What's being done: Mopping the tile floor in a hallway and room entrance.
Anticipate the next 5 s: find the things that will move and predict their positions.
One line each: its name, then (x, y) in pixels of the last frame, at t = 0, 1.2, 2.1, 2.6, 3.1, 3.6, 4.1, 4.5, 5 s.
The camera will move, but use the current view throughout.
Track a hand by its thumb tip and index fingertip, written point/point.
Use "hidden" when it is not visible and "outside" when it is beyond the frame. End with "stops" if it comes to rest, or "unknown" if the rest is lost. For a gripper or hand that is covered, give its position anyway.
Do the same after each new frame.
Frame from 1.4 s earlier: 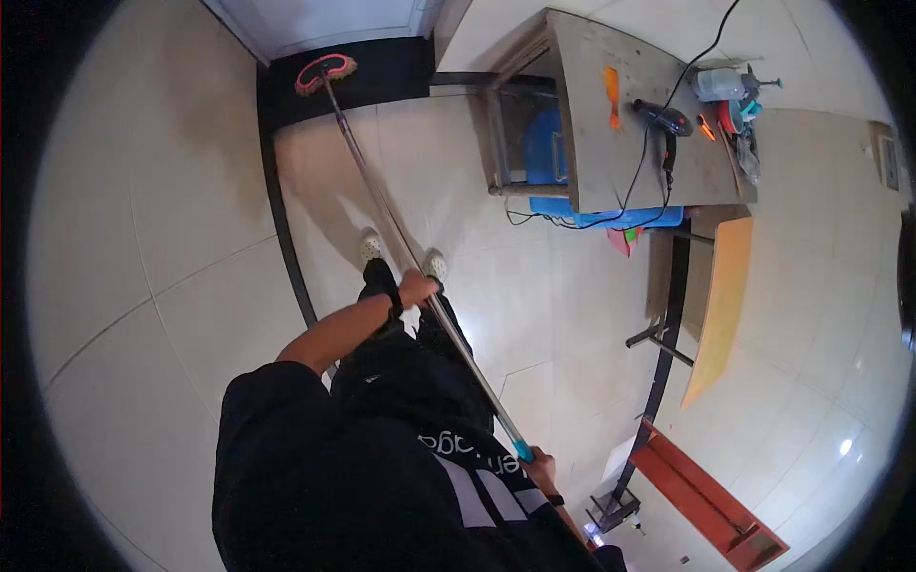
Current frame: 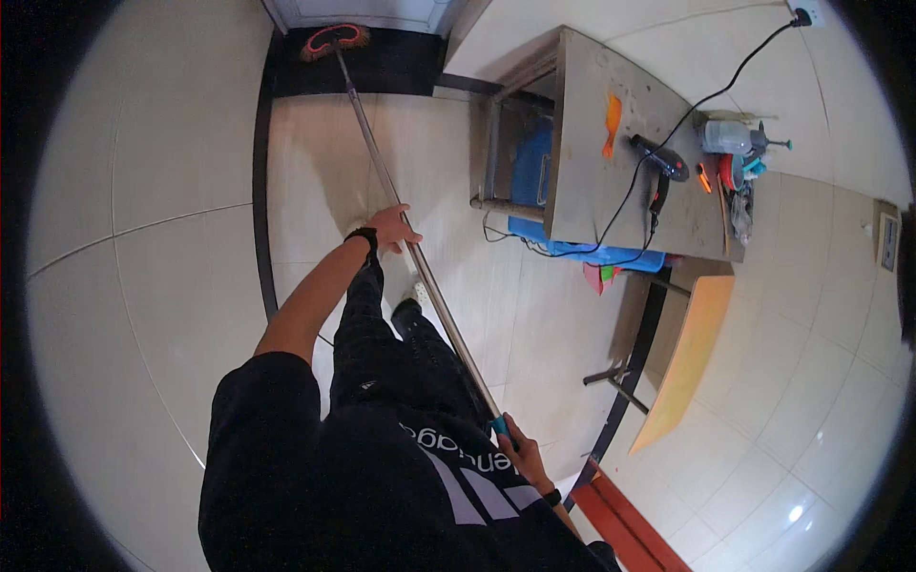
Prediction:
long-handled mop with orange head: (391, 193) (453, 231) (468, 263) (495, 299) (393, 256) (382, 316) (427, 364) (465, 310) (575, 322)
left hand: (417, 241)/(408, 210) (483, 257)/(476, 250) (480, 279)/(474, 277) (539, 341)/(524, 335) (425, 295)/(413, 270) (402, 349)/(394, 321) (444, 384)/(437, 358) (468, 322)/(456, 302) (583, 312)/(566, 305)
right hand: (500, 438)/(507, 417) (583, 434)/(585, 413) (593, 435)/(598, 405) (618, 451)/(620, 447) (506, 464)/(512, 454) (468, 510)/(475, 503) (516, 532)/(524, 520) (577, 480)/(585, 467) (722, 407)/(715, 406)

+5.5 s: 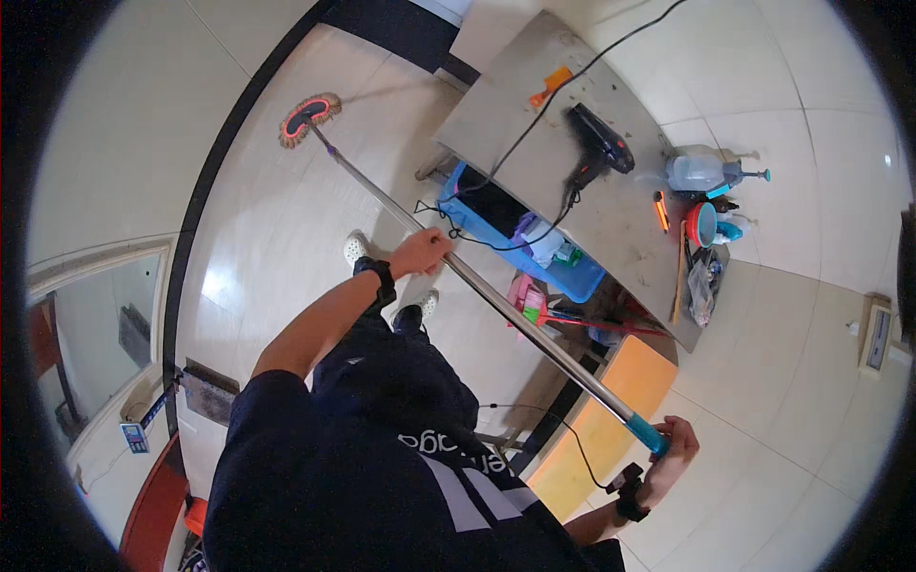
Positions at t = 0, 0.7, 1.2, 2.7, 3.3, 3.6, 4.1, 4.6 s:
long-handled mop with orange head: (401, 214) (390, 162) (498, 243) (585, 284) (510, 280) (422, 250) (385, 249) (476, 291)
left hand: (453, 244)/(444, 252) (382, 153)/(377, 155) (494, 246)/(487, 243) (477, 247)/(470, 261) (440, 250)/(435, 254) (361, 221)/(348, 218) (336, 218)/(335, 233) (422, 256)/(429, 269)
right hand: (681, 420)/(666, 423) (677, 327)/(655, 338) (778, 373)/(765, 367) (763, 379)/(748, 375) (680, 370)/(679, 367) (614, 360)/(618, 345) (577, 378)/(583, 355) (676, 388)/(680, 375)

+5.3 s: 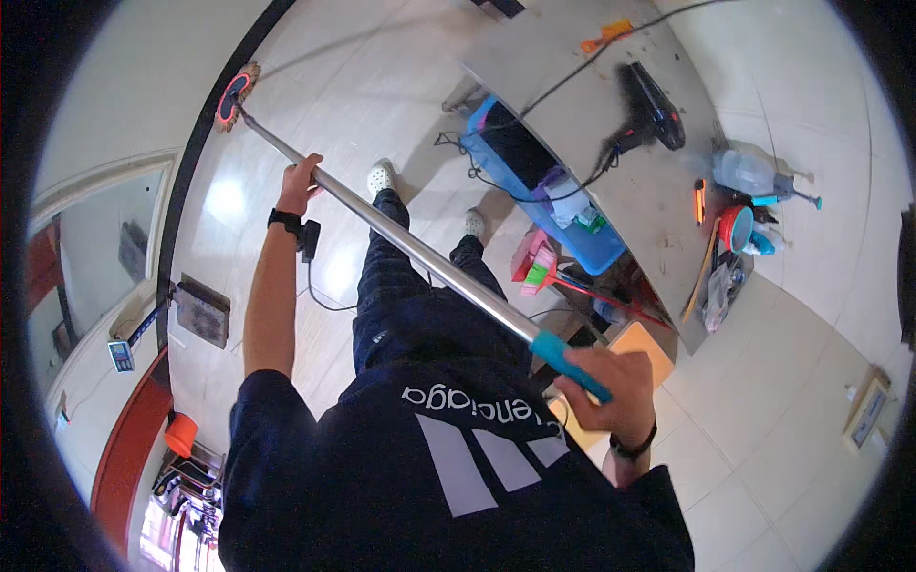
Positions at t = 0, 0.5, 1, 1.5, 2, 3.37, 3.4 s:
long-handled mop with orange head: (326, 182) (362, 214) (416, 243) (340, 208) (410, 242) (389, 281) (392, 283)
left hand: (317, 160)/(316, 170) (354, 181)/(352, 192) (459, 240)/(455, 257) (333, 180)/(334, 192) (455, 225)/(455, 239) (425, 250)/(427, 254) (431, 254)/(433, 258)
right hand: (564, 380)/(570, 356) (579, 410)/(588, 390) (732, 404)/(722, 404) (628, 324)/(627, 320) (778, 329)/(777, 320) (784, 315)/(779, 301) (791, 321)/(786, 304)

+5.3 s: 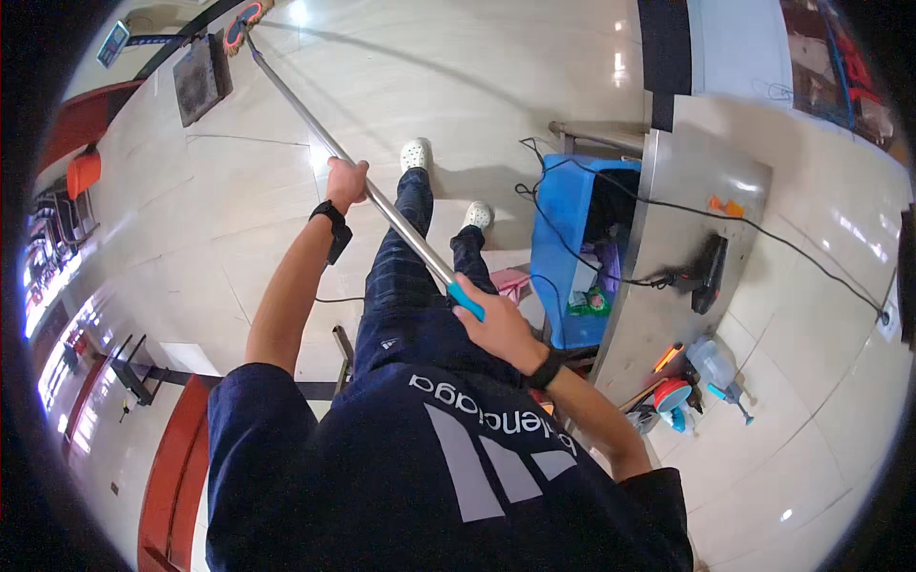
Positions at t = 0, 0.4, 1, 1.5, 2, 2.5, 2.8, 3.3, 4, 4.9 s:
long-handled mop with orange head: (329, 143) (349, 157) (455, 217) (391, 209) (480, 256) (509, 306) (511, 310) (510, 302) (405, 222) (317, 139)
left hand: (365, 162)/(342, 165) (372, 172)/(367, 182) (434, 179)/(432, 197) (356, 168)/(360, 164) (432, 197)/(434, 200) (467, 235)/(464, 239) (468, 233)/(465, 238) (463, 227)/(455, 218) (377, 173)/(356, 161) (355, 121)/(357, 131)
right hand: (468, 315)/(469, 279) (554, 389)/(556, 350) (679, 398)/(684, 376) (577, 369)/(579, 344) (715, 406)/(708, 403) (742, 451)/(726, 440) (741, 450)/(723, 440) (745, 444)/(730, 436) (694, 465)/(691, 423) unknown

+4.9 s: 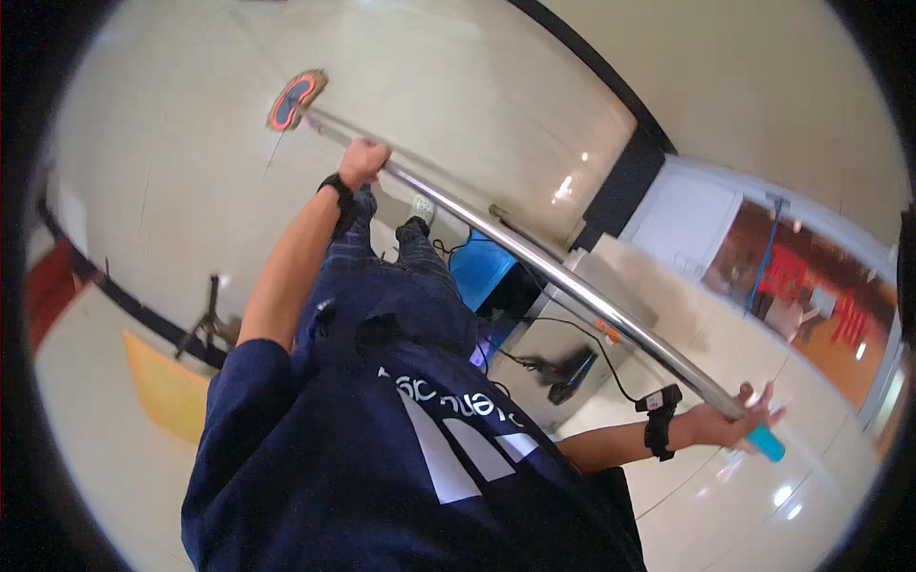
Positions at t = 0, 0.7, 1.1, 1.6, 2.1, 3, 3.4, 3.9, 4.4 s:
long-handled mop with orange head: (398, 172) (162, 48) hidden hidden hidden hidden hidden hidden hidden
left hand: (383, 151)/(379, 159) (216, 35)/(215, 38) unknown

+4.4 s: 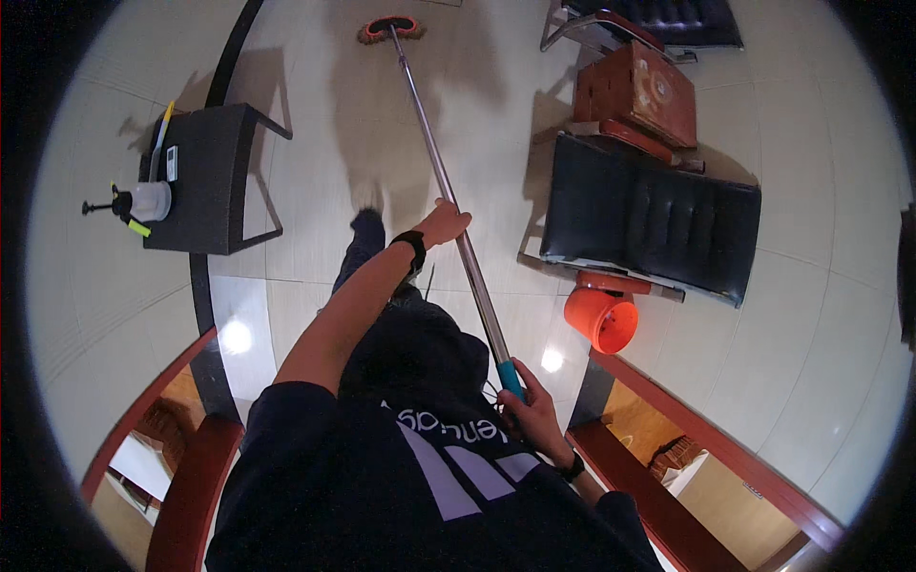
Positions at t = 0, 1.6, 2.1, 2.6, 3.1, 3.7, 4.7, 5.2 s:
long-handled mop with orange head: (444, 183) (398, 14) outside outside outside outside outside outside
left hand: (465, 217)/(449, 220) (400, 31)/(403, 33) outside outside outside outside outside outside
right hand: (502, 394)/(515, 359) (432, 171)/(443, 181) outside/(446, 9) (497, 18)/(504, 32) outside outside outside unknown

